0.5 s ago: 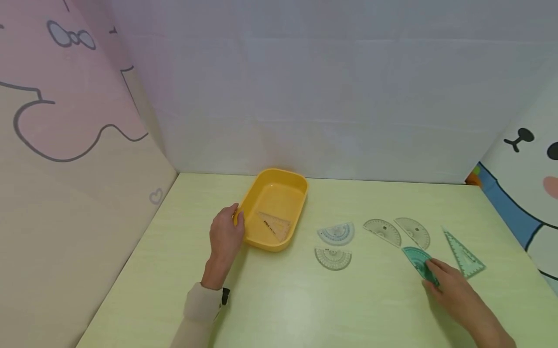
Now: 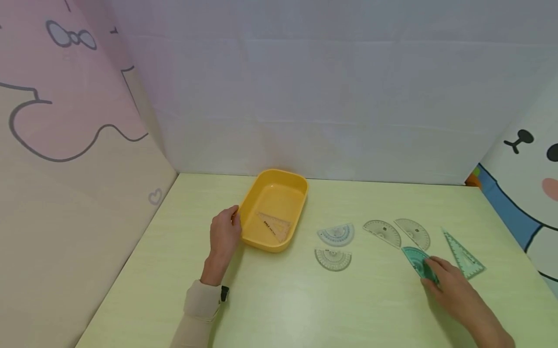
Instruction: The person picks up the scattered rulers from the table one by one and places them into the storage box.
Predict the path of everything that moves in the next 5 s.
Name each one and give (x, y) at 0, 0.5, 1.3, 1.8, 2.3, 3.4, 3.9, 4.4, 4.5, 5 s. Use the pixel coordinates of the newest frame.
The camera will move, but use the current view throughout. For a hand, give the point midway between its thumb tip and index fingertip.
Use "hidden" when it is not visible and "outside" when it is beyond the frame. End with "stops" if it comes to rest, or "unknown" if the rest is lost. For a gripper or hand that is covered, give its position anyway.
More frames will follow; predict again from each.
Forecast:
yellow plastic storage box: (272, 211) (272, 210) (272, 211) (272, 214) (271, 216) (276, 224) stops
left hand: (237, 211) (237, 209) (239, 209) (237, 213) (237, 218) (241, 231) (241, 235) (240, 233) (240, 232) (241, 226)

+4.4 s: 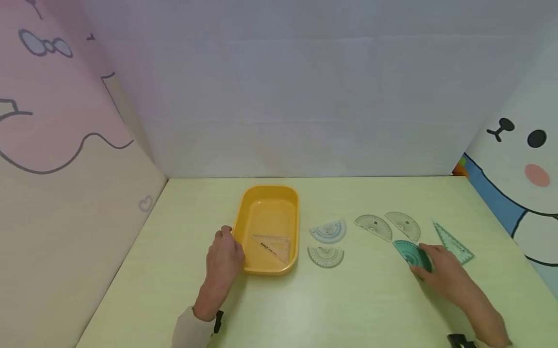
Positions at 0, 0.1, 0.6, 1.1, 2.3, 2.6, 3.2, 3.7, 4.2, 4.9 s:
right hand: (415, 255) (415, 254) (415, 254) (414, 254) (411, 253) (407, 250) (409, 252) (412, 252) (415, 249) (409, 240)

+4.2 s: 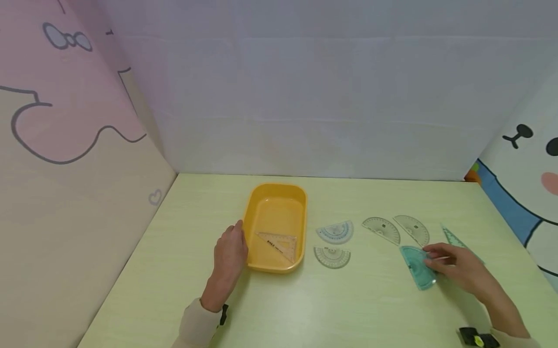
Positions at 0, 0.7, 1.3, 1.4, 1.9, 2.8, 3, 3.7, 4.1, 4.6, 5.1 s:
teal protractor: (418, 266) (411, 256) (402, 246) (399, 244) (391, 241) (371, 235) (364, 234) (342, 230) (323, 227) (312, 226) (294, 230)
right hand: (423, 254) (417, 244) (409, 236) (406, 235) (396, 230) (377, 225) (370, 224) (348, 219) (328, 217) (316, 215) (299, 219)

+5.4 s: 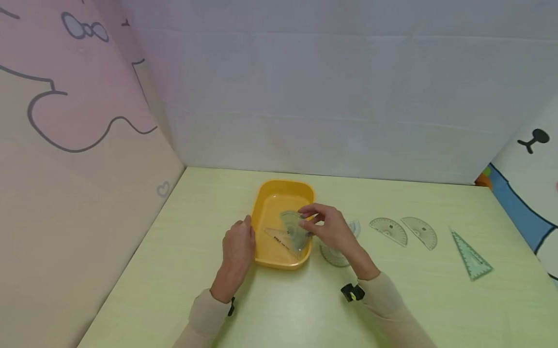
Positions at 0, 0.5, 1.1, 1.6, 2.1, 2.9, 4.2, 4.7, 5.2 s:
teal protractor: (295, 230) (283, 238) (276, 245) (274, 248) (272, 251) stops
right hand: (298, 219) (284, 228) (275, 235) (270, 238) (269, 240) (277, 240) (324, 231) (338, 236) (345, 242)

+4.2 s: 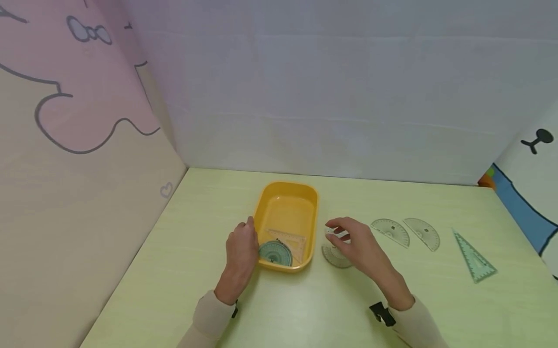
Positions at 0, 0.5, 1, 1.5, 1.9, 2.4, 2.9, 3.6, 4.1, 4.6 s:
small clear protractor with dark markings: (337, 257) (337, 257) (337, 257) (337, 257) (340, 257) (341, 260) (344, 260) (345, 253) (345, 240) (341, 227)
right hand: (325, 232) (339, 237) (346, 243) (343, 252) (336, 259) (337, 260) (340, 255) (344, 246) (348, 233) (345, 223)

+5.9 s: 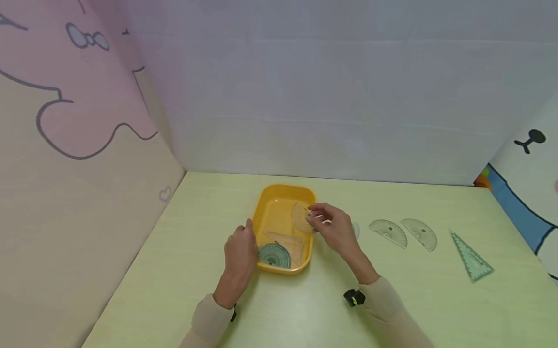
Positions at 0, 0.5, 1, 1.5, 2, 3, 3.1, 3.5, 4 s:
small clear protractor with dark markings: (303, 217) (295, 219) (288, 221) (285, 226) (285, 230) (288, 232) stops
right hand: (306, 214) (295, 216) (287, 218) (283, 224) (283, 226) (285, 224) (284, 224) (285, 223) (302, 218)

